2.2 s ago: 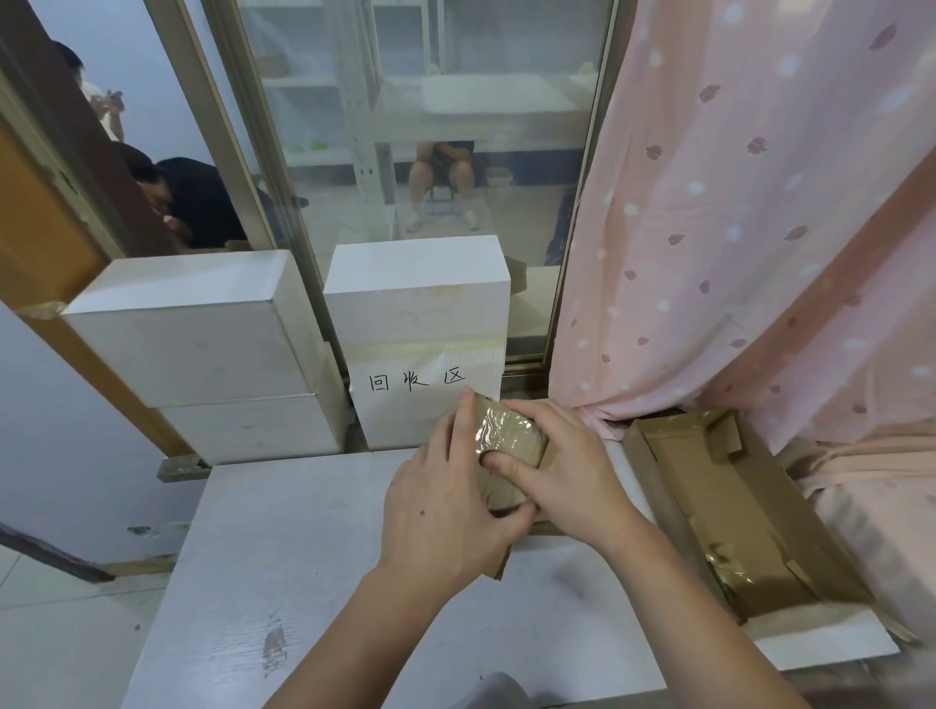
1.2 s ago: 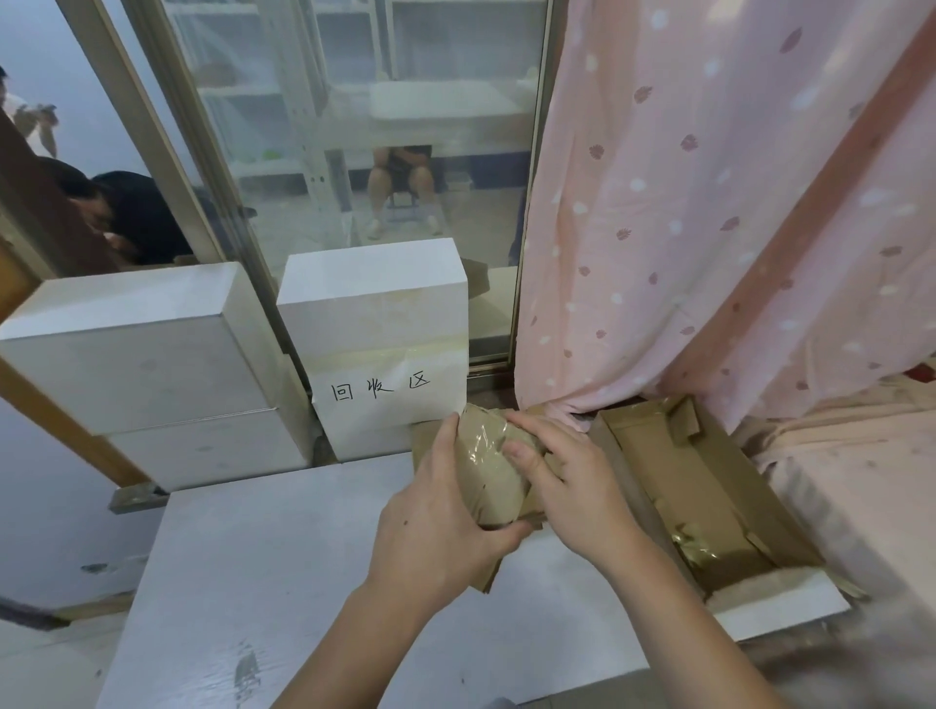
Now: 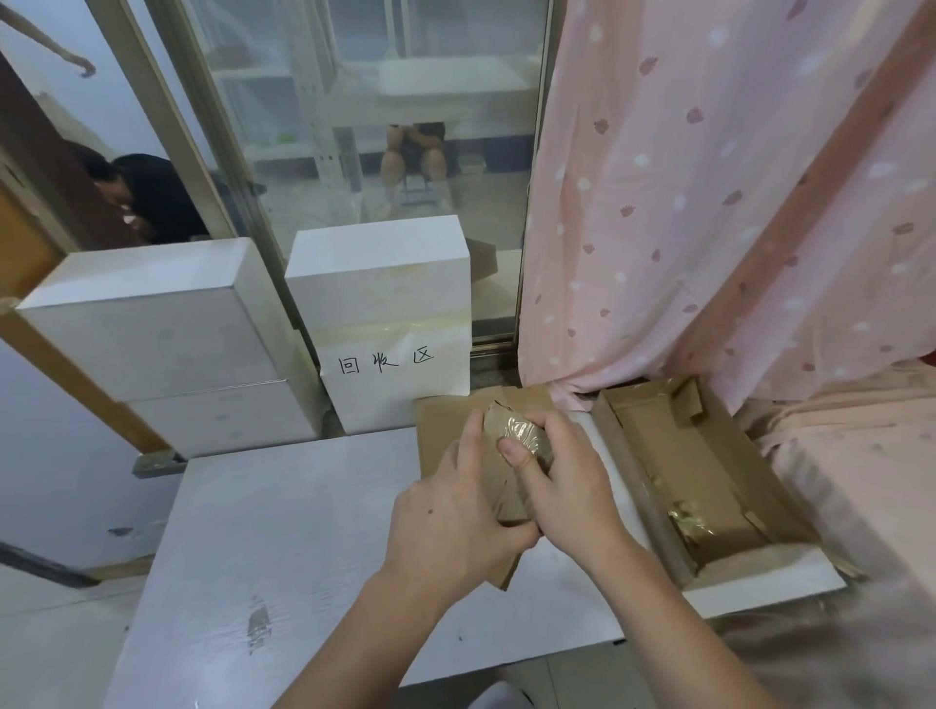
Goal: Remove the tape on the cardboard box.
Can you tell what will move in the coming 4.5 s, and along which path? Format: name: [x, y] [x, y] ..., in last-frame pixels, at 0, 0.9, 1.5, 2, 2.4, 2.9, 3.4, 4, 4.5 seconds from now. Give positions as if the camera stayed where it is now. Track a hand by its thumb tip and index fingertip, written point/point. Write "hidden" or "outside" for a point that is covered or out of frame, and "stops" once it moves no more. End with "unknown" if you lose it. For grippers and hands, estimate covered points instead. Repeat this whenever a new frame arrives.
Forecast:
small brown cardboard box: [506, 477] [506, 472] [475, 474] [467, 471] [468, 462] [451, 464] [458, 469] stops
strip of clear packing tape: [521, 434] [517, 444] [479, 438] [470, 436] [475, 434] [454, 432] [460, 434] [463, 456] [450, 449]
left hand: [540, 508]/[473, 398] [548, 510]/[468, 400] [515, 489]/[438, 400] [499, 474]/[435, 396] [501, 468]/[439, 390] [487, 473]/[424, 401] [491, 478]/[425, 405] [491, 488]/[437, 408] [486, 482]/[445, 421]
right hand: [503, 440]/[515, 425] [501, 470]/[514, 409] [496, 449]/[493, 451] [478, 466]/[464, 451] [485, 452]/[485, 451] [464, 452]/[460, 447] [475, 445]/[466, 442] [452, 466]/[456, 450] [461, 449]/[459, 455]

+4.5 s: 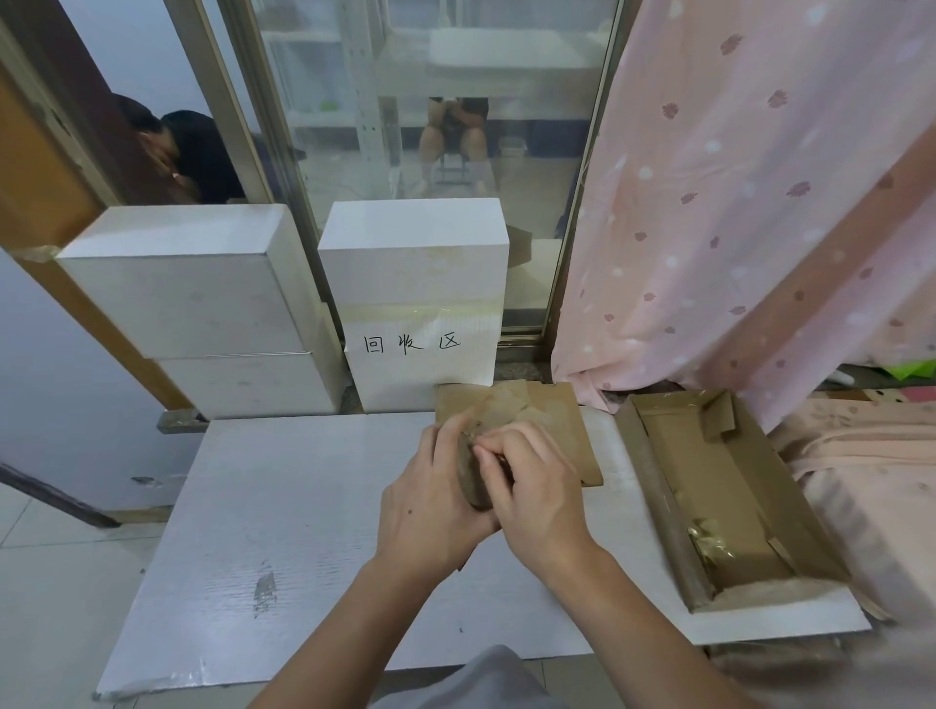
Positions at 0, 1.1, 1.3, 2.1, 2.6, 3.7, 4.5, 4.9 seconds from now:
small brown cardboard box: [475, 471] [466, 459] [465, 458] [449, 460] [454, 456] [457, 470] stops
strip of clear packing tape: [474, 446] [469, 443] [462, 438] [446, 438] [453, 435] [432, 475] [429, 480] [442, 478]
left hand: [509, 484]/[471, 416] [502, 482]/[457, 408] [499, 479]/[451, 410] [482, 492]/[449, 415] [482, 494]/[448, 414] [466, 509]/[426, 440] [452, 511]/[422, 448] [468, 508]/[433, 447]
right hand: [486, 448]/[483, 453] [473, 457]/[471, 446] [474, 450]/[469, 456] [453, 450]/[448, 434] [468, 441]/[465, 438] [447, 483]/[449, 492] [433, 495]/[434, 480] [453, 487]/[453, 494]

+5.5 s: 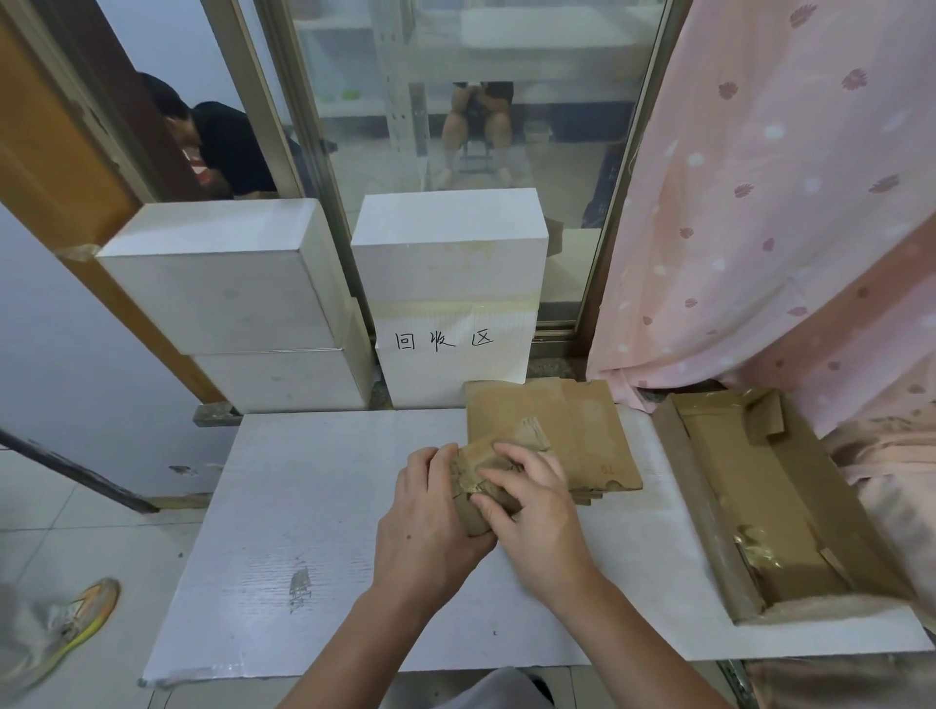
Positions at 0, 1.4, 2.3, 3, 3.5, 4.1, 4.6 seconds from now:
small brown cardboard box: [486, 477] [479, 484] [483, 508] [483, 522] [484, 519] [484, 514] [471, 496]
strip of clear packing tape: [471, 479] [514, 452] [505, 479] [496, 507] [487, 511] [514, 484] [488, 483]
left hand: [502, 513]/[453, 442] [500, 527]/[449, 446] [498, 555]/[459, 478] [514, 560]/[461, 507] [512, 554]/[456, 504] [498, 557]/[457, 490] [484, 543]/[444, 482]
right hand: [476, 494]/[477, 474] [528, 458]/[529, 466] [508, 490]/[516, 500] [504, 508]/[507, 512] [497, 508]/[494, 515] [520, 494]/[523, 496] [493, 495]/[493, 490]

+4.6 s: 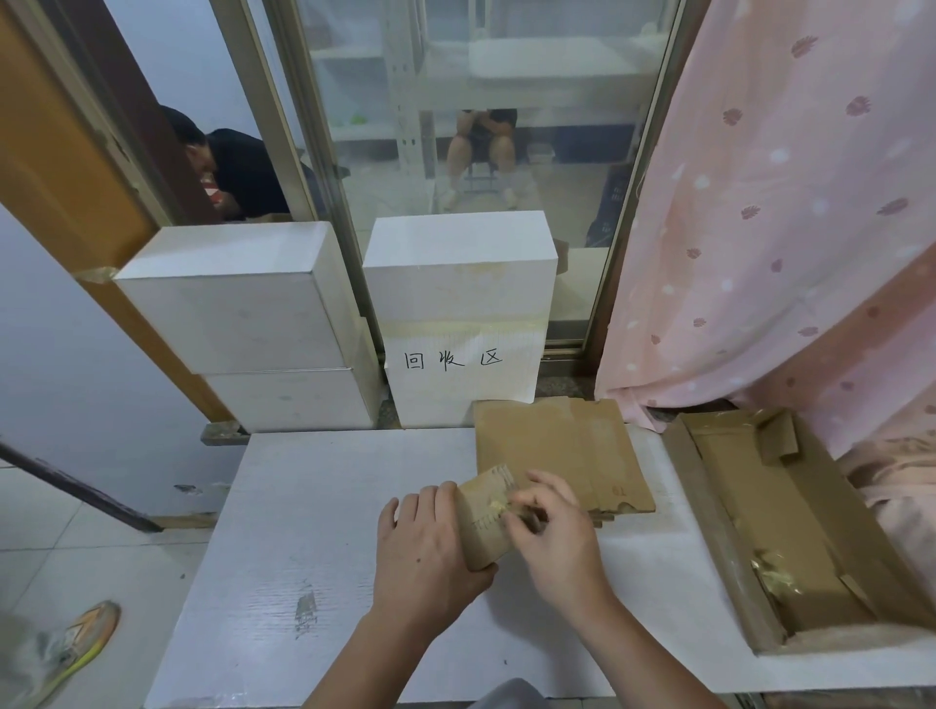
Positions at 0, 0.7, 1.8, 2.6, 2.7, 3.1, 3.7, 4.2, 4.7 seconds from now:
small brown cardboard box: [483, 519] [457, 511] [410, 524] [383, 563] [386, 569] [420, 562] [525, 506] [611, 514] [660, 506]
strip of clear packing tape: [500, 506] [457, 509] [417, 513] [377, 551] [385, 560] [437, 540] [553, 506] [657, 510] [706, 502]
left hand: [497, 569]/[455, 505] [484, 541]/[433, 475] [435, 553]/[393, 496] [416, 587]/[367, 530] [419, 596]/[372, 540] [446, 612]/[404, 540] [550, 552]/[505, 485] [630, 568]/[593, 488] [684, 546]/[638, 470]
right hand: [505, 518]/[506, 513] [462, 518]/[459, 518] [424, 525]/[422, 515] [394, 563]/[390, 557] [397, 569]/[393, 565] [448, 552]/[445, 544] [558, 513]/[547, 495] [655, 519]/[650, 510] [698, 509]/[692, 499]

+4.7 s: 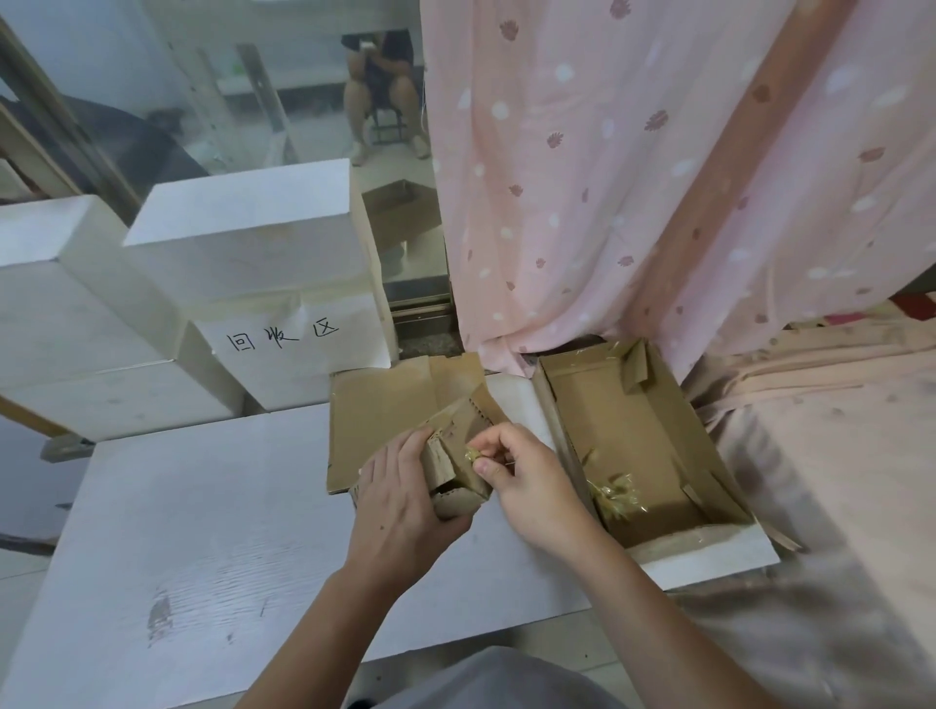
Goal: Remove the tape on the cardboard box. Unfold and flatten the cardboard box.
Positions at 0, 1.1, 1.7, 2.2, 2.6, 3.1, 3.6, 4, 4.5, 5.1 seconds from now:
small brown cardboard box: [448, 462] [532, 472] [532, 473] [531, 485] [525, 490] [507, 489] [488, 508] [423, 468] [329, 495] [307, 483]
strip of clear packing tape: [472, 455] [556, 458] [565, 458] [598, 470] [616, 488] [621, 497] stops
left hand: [470, 498]/[427, 430] [554, 516]/[520, 435] [554, 522]/[527, 438] [561, 518]/[543, 440] [551, 523]/[532, 443] [538, 525]/[511, 456] [499, 514]/[467, 457] [366, 439]/[379, 426] [316, 535]/[296, 438] [300, 520]/[236, 456]
right hand: [482, 460]/[471, 451] [572, 473]/[566, 456] [577, 462]/[576, 463] [609, 483]/[600, 470] [619, 492]/[619, 493] [560, 505]/[531, 429] [522, 530]/[514, 451] [441, 485]/[459, 414] [344, 544]/[379, 423] [332, 532]/[370, 437]

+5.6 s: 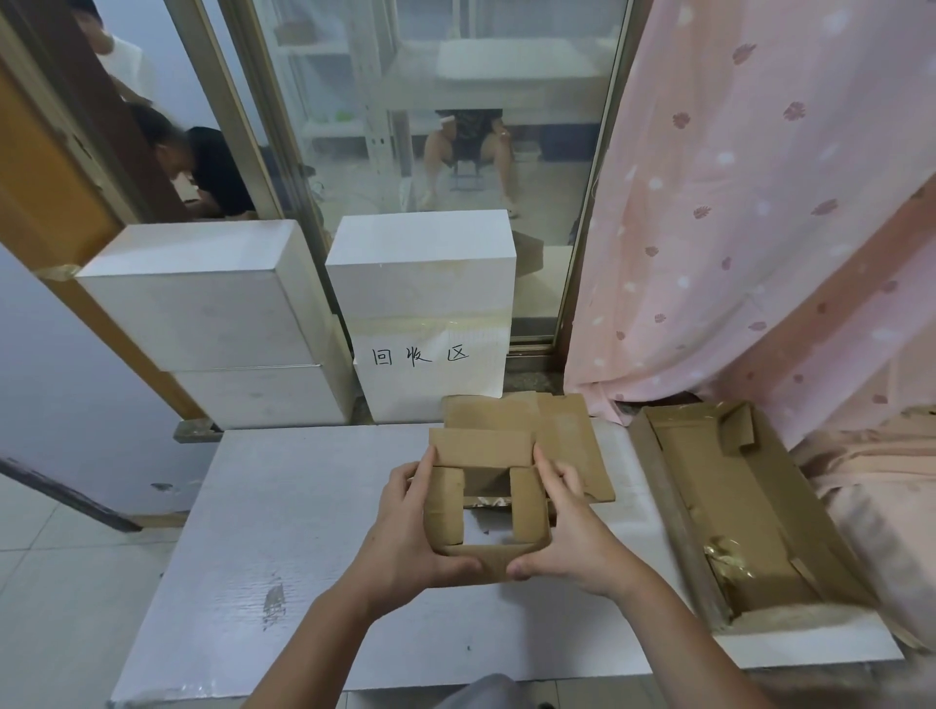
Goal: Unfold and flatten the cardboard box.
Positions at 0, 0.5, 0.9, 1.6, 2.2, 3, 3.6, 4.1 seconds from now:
small brown cardboard box: [487, 506] [491, 511] [501, 506] [521, 518] [524, 491] [507, 506] [512, 521] [550, 522]
left hand: [488, 565]/[429, 438] [476, 520]/[434, 443] [450, 544]/[446, 462] [512, 662]/[485, 477] [484, 533]/[474, 451] [454, 472]/[445, 471] [454, 481]/[445, 431] [532, 520]/[486, 448]
right hand: [501, 576]/[536, 442] [502, 520]/[542, 439] [566, 504]/[568, 439] [588, 494]/[587, 438] [544, 549]/[585, 434] [539, 493]/[616, 438] [540, 557]/[572, 460] [586, 550]/[603, 462]

